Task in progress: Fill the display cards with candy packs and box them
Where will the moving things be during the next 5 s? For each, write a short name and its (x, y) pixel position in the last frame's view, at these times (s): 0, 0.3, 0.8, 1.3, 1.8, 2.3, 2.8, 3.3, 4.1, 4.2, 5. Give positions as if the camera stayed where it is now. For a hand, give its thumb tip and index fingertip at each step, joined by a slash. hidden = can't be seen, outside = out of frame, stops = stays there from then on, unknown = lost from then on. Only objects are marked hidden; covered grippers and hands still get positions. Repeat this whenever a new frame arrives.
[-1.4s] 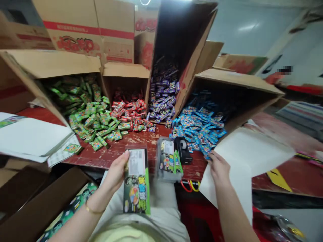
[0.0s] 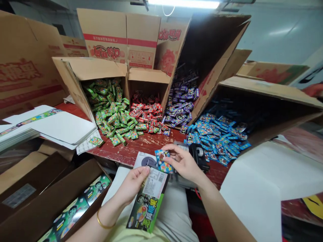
green and black display card: (148, 200) (151, 198) (147, 177) (145, 173) (139, 191) (141, 183) (137, 177) (136, 184) (127, 184) (129, 187) (137, 195)
purple candy pack: hidden (165, 130) (167, 131) (170, 133) (150, 158) hidden hidden hidden hidden hidden hidden
red candy pack: hidden hidden hidden hidden hidden (153, 130) (154, 133) (140, 154) hidden hidden hidden
green candy pack: hidden hidden hidden hidden hidden hidden (133, 134) (133, 134) (131, 139) (138, 141) (145, 166)
left hand: (152, 170)/(153, 181) (156, 170)/(156, 179) (146, 163)/(145, 161) (145, 160)/(140, 159) (146, 168)/(139, 164) (147, 168)/(141, 165) (140, 165)/(134, 160) (140, 168)/(133, 162) (132, 166)/(124, 163) (136, 166)/(128, 162) (146, 172)/(143, 160)
right hand: (164, 158)/(161, 153) (160, 156)/(158, 162) (162, 134)/(164, 135) (168, 132)/(170, 133) (152, 159)/(154, 158) (149, 159)/(150, 160) (153, 134)/(153, 136) (145, 157)/(146, 156) (131, 138)/(133, 134) (139, 143)/(140, 135) (151, 169)/(148, 167)

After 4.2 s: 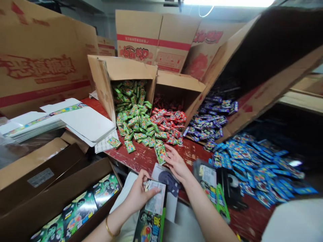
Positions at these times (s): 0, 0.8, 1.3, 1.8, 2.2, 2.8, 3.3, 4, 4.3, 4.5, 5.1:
green and black display card: (151, 214) (163, 231) (159, 230) (160, 225) (159, 225) (159, 224) (154, 212) (154, 203) (153, 207) (153, 213) (160, 228)
green candy pack: (160, 153) (170, 190) hidden hidden hidden hidden hidden hidden hidden hidden hidden
left hand: (160, 188)/(150, 179) (175, 201)/(169, 182) (168, 198)/(163, 187) (167, 194)/(159, 176) (164, 188)/(162, 184) (163, 181)/(162, 185) (159, 181)/(157, 183) (157, 179)/(155, 182) (158, 178)/(155, 182) (160, 180)/(156, 180) (174, 199)/(164, 186)
right hand: (164, 158)/(164, 147) (181, 199)/(175, 193) (174, 205)/(181, 196) (175, 197)/(180, 186) (172, 192)/(171, 188) (172, 186)/(169, 184) (168, 169)/(168, 168) (162, 165)/(167, 152) (163, 162)/(166, 150) (173, 156)/(181, 149) (170, 188)/(174, 169)

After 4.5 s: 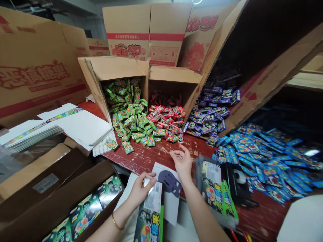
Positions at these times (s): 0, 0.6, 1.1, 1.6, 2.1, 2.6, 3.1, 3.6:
green and black display card: (150, 215) (155, 232) (170, 208) (162, 222) outside outside outside outside
left hand: (156, 180)/(153, 181) (170, 200)/(159, 187) (161, 238)/(162, 224) (154, 183)/(138, 168) (176, 207)/(171, 195) (181, 206)/(178, 202) (184, 201)/(182, 205) (190, 217)/(179, 200)
right hand: (170, 154)/(178, 146) (165, 189)/(170, 167) (190, 177)/(194, 163) (193, 229)/(204, 194) (199, 205)/(217, 198) (194, 210)/(210, 196) (195, 205)/(199, 189) (198, 202)/(198, 204)

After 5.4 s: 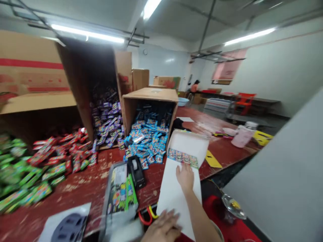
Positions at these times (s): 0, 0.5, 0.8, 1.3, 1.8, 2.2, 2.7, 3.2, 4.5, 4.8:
white sticker sheet: (63, 227) (65, 241) outside (12, 233) outside outside outside outside outside outside
purple plastic disc: (69, 229) (69, 229) (73, 227) (73, 214) (65, 215) (65, 215) (65, 215) (65, 215) (92, 196) (72, 221)
white unfolded display box: (183, 176) (177, 165) stops

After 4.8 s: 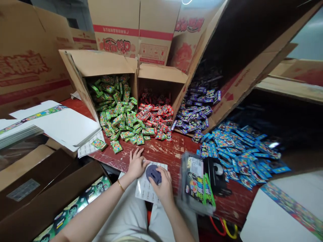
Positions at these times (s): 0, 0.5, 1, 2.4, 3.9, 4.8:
white sticker sheet: (150, 182) (158, 181) stops
green and black display card: (197, 182) (197, 182) (203, 183) (178, 229) (173, 199) hidden
left hand: (149, 161)/(146, 163) (168, 188)/(171, 176) (197, 211)/(205, 189) (180, 203)/(168, 210) (177, 181)/(170, 171) unknown
right hand: (153, 176)/(156, 169) (182, 161)/(183, 157) (199, 160)/(204, 164) (199, 210)/(198, 191) (172, 221)/(186, 187) (256, 169)/(261, 175)

